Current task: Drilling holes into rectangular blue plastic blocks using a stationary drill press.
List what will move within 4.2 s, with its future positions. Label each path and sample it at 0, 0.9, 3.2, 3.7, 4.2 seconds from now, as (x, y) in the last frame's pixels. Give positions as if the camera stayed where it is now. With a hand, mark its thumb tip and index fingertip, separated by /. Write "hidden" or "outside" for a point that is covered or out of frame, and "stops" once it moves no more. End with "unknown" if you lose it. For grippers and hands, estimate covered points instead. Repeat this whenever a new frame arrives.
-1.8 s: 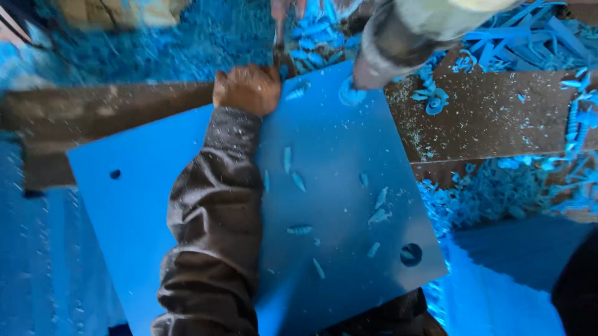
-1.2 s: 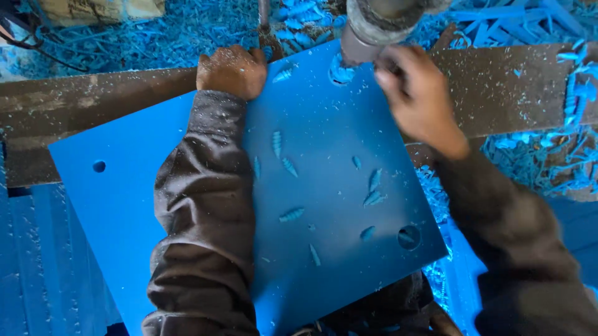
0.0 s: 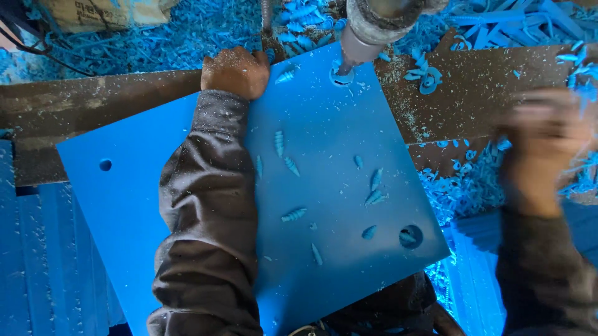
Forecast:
left hand: (257, 65)/(253, 52) (261, 60)/(250, 63) (251, 63)/(248, 52) (248, 58)/(239, 56) (247, 62)/(242, 54)
right hand: (507, 106)/(497, 107) (359, 67)/(337, 61) (518, 53)/(508, 62) (436, 10)/(437, 32) (447, 26)/(447, 38)

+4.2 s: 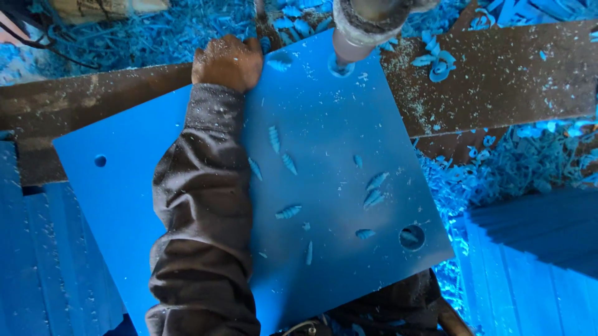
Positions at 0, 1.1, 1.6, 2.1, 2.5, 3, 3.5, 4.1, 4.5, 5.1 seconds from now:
blue plastic block with corner holes: (258, 194) (261, 186) (259, 192) (258, 192) (258, 186) (258, 194) (250, 199) (272, 178) (274, 203) (268, 213)
left hand: (247, 48)/(242, 39) (251, 46)/(242, 46) (249, 54)/(243, 49) (249, 51)/(243, 45) (249, 49)/(244, 41) (247, 50)/(241, 44) (238, 49)/(231, 46) (372, 177)/(368, 125) (379, 225)/(376, 175) (375, 223)/(360, 181)
right hand: outside/(468, 8) (532, 110)/(533, 104) (454, 105)/(458, 85) (359, 67)/(362, 55) (379, 82)/(392, 68) unknown

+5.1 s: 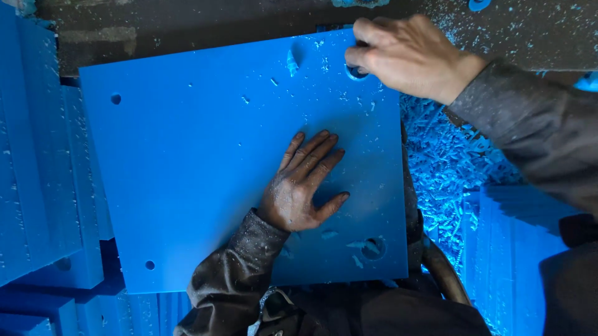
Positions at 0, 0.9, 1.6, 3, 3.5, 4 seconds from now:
blue plastic block with corner holes: (247, 166) (244, 160) (255, 185) (305, 185) (297, 167) (295, 155)
left hand: (345, 196)/(340, 153) (339, 191)/(336, 155) (209, 293)/(161, 290) (211, 226)/(185, 196) (200, 212)/(188, 186) (197, 195)/(190, 171)
right hand: (367, 65)/(362, 61) (388, 62)/(379, 54) (378, 128)/(384, 98) unknown

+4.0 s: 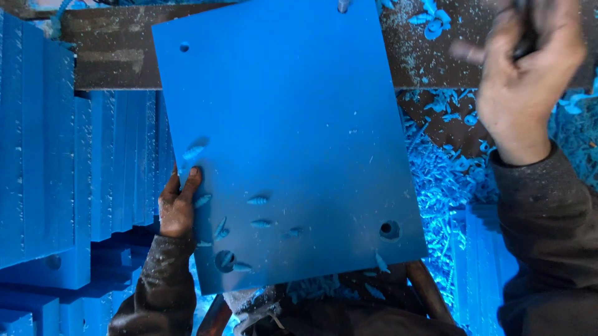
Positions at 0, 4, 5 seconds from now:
blue plastic block with corner holes: (286, 142) (307, 164) (311, 167)
left hand: (196, 170)/(192, 154) (288, 6)/(283, 16) outside/(283, 17)
right hand: (504, 35)/outside (588, 5)/(581, 6) outside

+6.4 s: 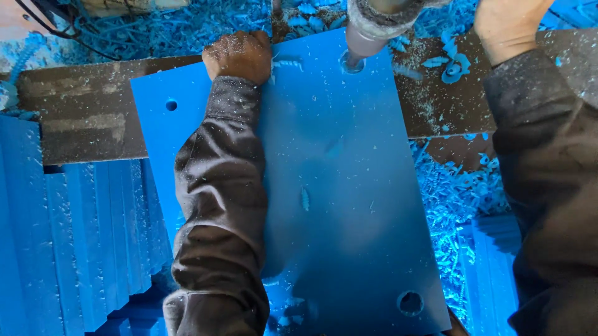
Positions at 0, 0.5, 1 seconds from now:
right hand: (544, 64)/(546, 61) (521, 69)/(524, 65) (515, 62)/(517, 59)

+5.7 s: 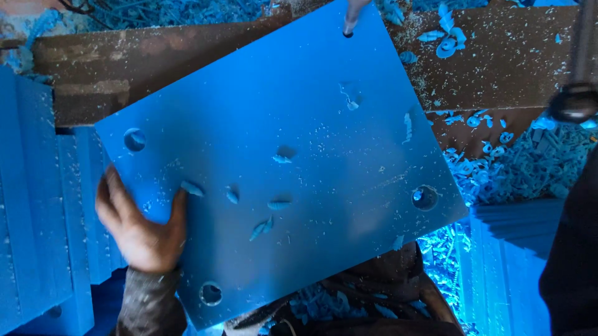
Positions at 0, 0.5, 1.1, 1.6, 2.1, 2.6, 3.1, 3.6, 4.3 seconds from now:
blue plastic block with corner holes: (285, 168) (281, 153) (281, 156) (284, 158) (281, 155) (286, 158) stops
drill press feed handle with black knob: (574, 99) (562, 51) outside outside outside outside outside outside hidden
left hand: (190, 191)/(141, 163) outside outside/(273, 6) outside/(272, 14) outside/(271, 11) outside/(271, 10) outside/(272, 10) (289, 1)/(272, 12) (287, 3)/(274, 18)

